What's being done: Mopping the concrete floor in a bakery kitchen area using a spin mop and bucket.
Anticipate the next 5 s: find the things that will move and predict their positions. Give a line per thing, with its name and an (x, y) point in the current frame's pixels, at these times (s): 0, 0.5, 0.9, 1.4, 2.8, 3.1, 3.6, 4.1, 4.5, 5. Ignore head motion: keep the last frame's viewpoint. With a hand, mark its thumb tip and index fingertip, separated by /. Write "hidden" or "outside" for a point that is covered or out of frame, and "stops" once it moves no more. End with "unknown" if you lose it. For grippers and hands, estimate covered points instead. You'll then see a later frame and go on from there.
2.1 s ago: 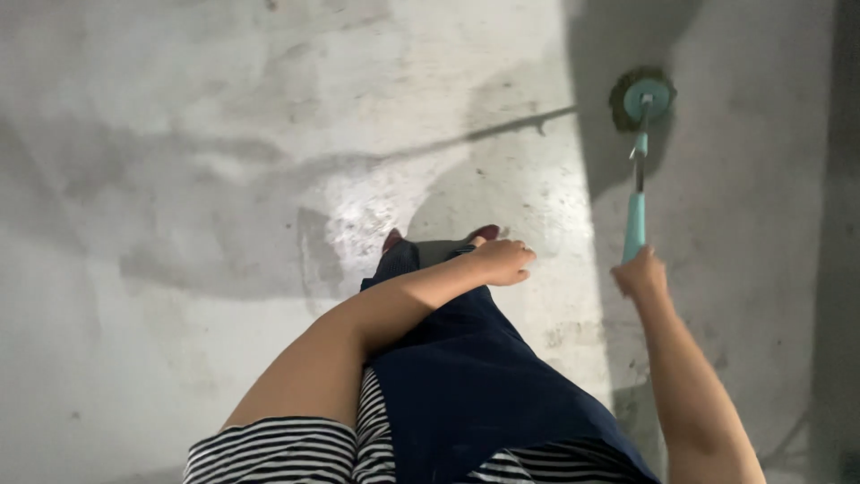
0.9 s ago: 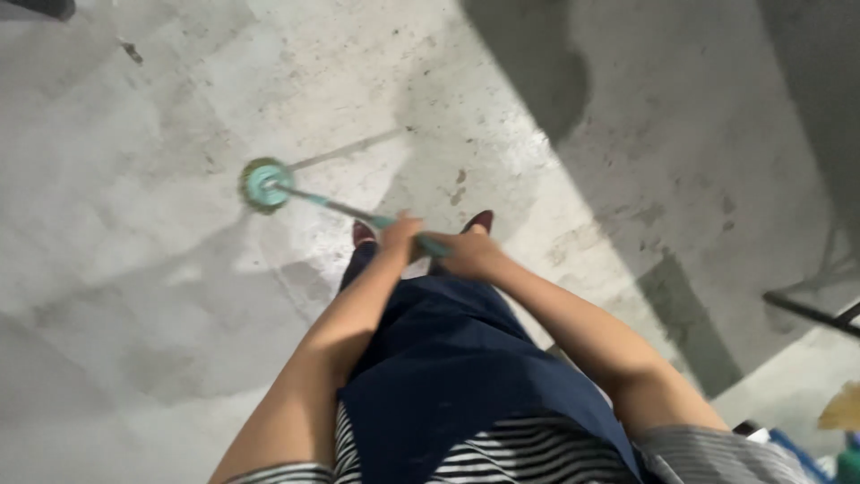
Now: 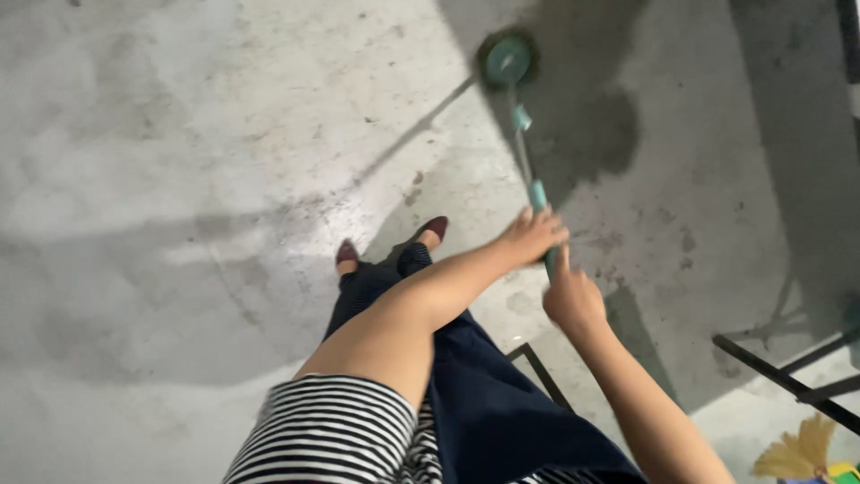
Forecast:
teal spin mop: (524, 151) (243, 272) (183, 286) (398, 257) (288, 336) (265, 344) (584, 295) (613, 278) (435, 371) (295, 400)
left hand: (545, 241)/(559, 231) (326, 309)/(320, 308) (261, 304)/(255, 300) (476, 299)/(474, 299) (350, 339)/(349, 338) (337, 327)/(338, 321) (616, 318)/(621, 314) (595, 322)/(612, 314) (472, 391)/(474, 383) (353, 376)/(328, 364)
right hand: (556, 289)/(571, 240) (328, 328)/(321, 308) (267, 333)/(254, 302) (510, 347)/(500, 320) (370, 376)/(372, 365) (362, 386)/(342, 366) (683, 415)/(675, 379) (634, 399)/(642, 371) (513, 440)/(508, 422) (380, 409)/(358, 398)

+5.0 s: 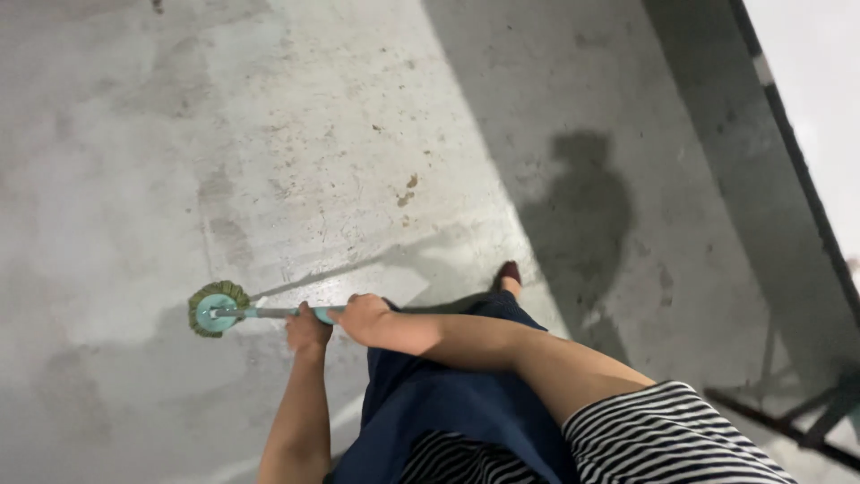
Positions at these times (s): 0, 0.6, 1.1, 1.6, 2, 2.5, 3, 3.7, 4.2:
teal spin mop: (269, 313) (553, 253) (493, 268) (358, 364) (509, 300) (565, 305) (439, 454) (629, 388) (753, 404)
left hand: (331, 318)/(308, 303) (623, 267)/(615, 254) (574, 255)/(565, 241) (422, 315)/(406, 311) (580, 244)/(565, 241) (658, 253)/(649, 247) (544, 407)/(517, 404) (675, 354)/(656, 334) (828, 400)/(809, 381)
right hand: (356, 324)/(335, 313) (716, 271)/(678, 242) (650, 248)/(607, 229) (458, 308)/(425, 317) (639, 228)/(599, 239) (708, 232)/(678, 240) (505, 376)/(474, 383) (753, 344)/(701, 343) outside

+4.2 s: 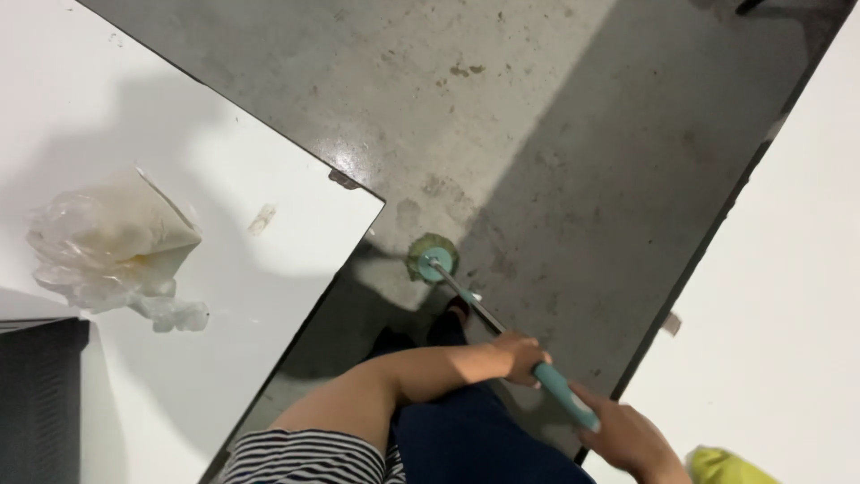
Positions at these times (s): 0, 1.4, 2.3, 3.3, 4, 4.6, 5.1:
teal spin mop: (484, 313) outside (343, 450) outside outside outside outside
left hand: (535, 386)/(540, 370) outside outside/(359, 483) outside outside outside outside
right hand: (584, 434)/(566, 383) outside outside outside outside outside outside

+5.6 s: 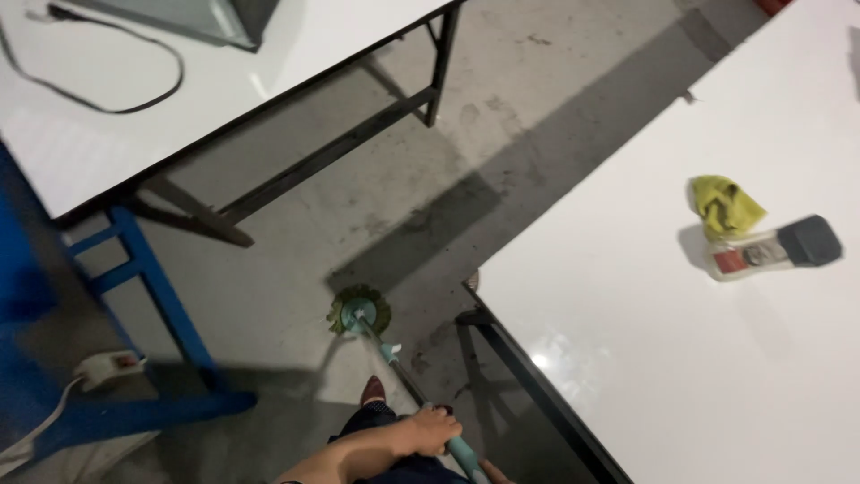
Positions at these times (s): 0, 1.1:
left hand: (443, 451)/(455, 433) (404, 428)/(416, 400)

